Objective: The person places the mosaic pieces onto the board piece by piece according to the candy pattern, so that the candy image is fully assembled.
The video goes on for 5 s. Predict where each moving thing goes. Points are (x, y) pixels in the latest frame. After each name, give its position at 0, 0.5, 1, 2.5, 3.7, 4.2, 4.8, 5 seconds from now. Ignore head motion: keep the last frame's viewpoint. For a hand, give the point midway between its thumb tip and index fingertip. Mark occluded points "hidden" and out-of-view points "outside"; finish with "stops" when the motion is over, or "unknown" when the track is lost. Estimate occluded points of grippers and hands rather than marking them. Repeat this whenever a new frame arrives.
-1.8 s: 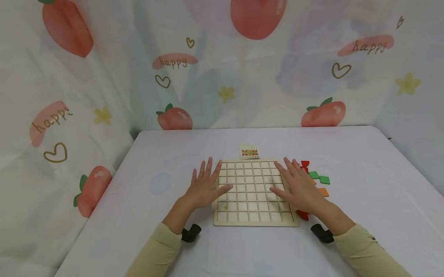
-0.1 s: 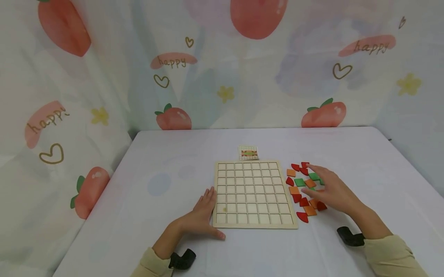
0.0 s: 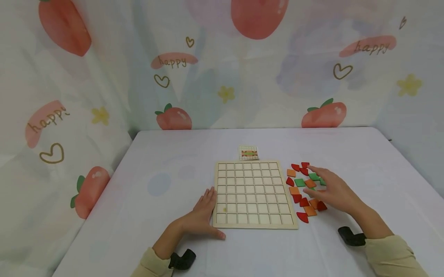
orange square tile: (310, 183) (310, 183) (310, 183) (310, 184) (297, 177) (290, 177) (283, 180) (282, 182)
right hand: (313, 179) (316, 183) (316, 183) (315, 185) (305, 178) (297, 178) (291, 181) (289, 183)

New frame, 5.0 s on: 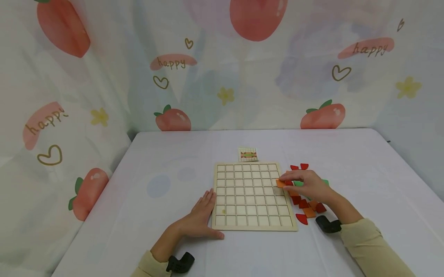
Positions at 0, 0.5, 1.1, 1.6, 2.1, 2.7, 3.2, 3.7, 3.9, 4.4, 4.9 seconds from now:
right hand: (288, 184) (286, 188) stops

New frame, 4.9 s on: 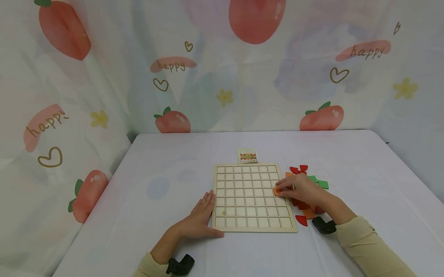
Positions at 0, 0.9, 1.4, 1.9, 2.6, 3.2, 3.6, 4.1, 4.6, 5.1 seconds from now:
right hand: (285, 192) (293, 179) (301, 173) (307, 168) (309, 168) stops

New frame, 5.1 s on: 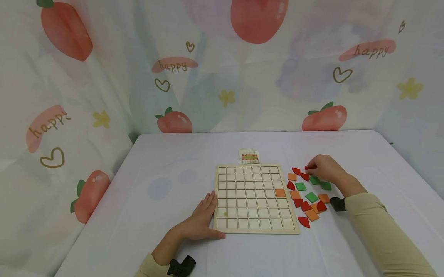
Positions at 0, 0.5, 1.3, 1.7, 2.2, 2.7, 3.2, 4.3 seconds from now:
red quarter-circle tile: (309, 168) (310, 167) (311, 170) (311, 170) (303, 170) (294, 176) (287, 179) (279, 184)
right hand: (313, 172) (314, 173) (315, 171) (314, 171) (308, 171) (300, 176) (294, 180) (284, 183)

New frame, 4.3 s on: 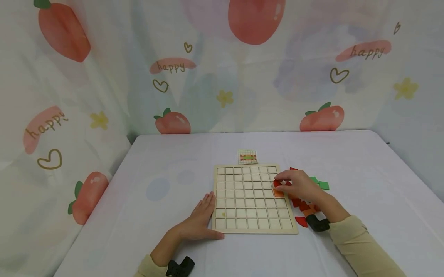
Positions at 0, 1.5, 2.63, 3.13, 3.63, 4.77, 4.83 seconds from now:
right hand: (283, 183) (281, 186) (285, 184) (285, 184) (288, 182) (295, 186) (295, 186)

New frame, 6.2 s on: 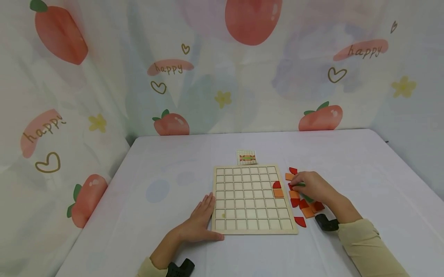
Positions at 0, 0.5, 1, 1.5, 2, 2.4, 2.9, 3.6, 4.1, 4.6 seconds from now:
red quarter-circle tile: (292, 186) (293, 186) (292, 186) (290, 187) (290, 188) (288, 189) (284, 194) (283, 197) stops
right hand: (298, 188) (297, 188) (297, 187) (295, 189) (296, 189) (294, 190) (290, 195) (289, 199) stops

